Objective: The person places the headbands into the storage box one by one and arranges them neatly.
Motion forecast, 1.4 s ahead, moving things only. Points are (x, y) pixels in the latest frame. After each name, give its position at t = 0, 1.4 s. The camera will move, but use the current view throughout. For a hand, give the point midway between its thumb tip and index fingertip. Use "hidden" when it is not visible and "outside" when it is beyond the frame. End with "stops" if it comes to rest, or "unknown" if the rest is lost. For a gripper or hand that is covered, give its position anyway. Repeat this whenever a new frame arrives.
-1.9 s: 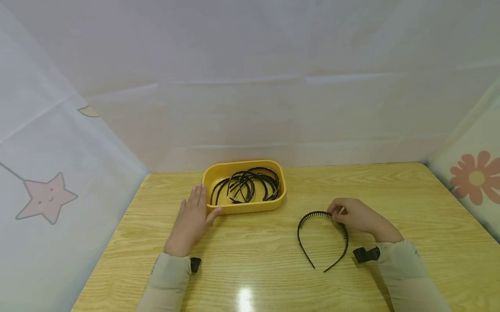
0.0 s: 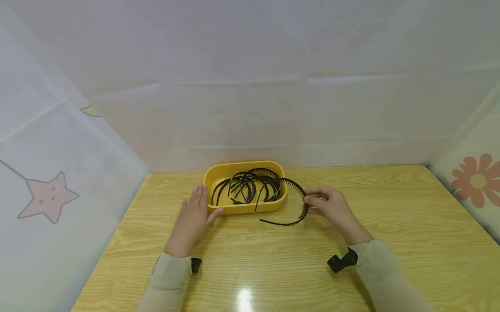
black toothed headband: (283, 202) (237, 183)
right hand: (298, 196) (251, 177)

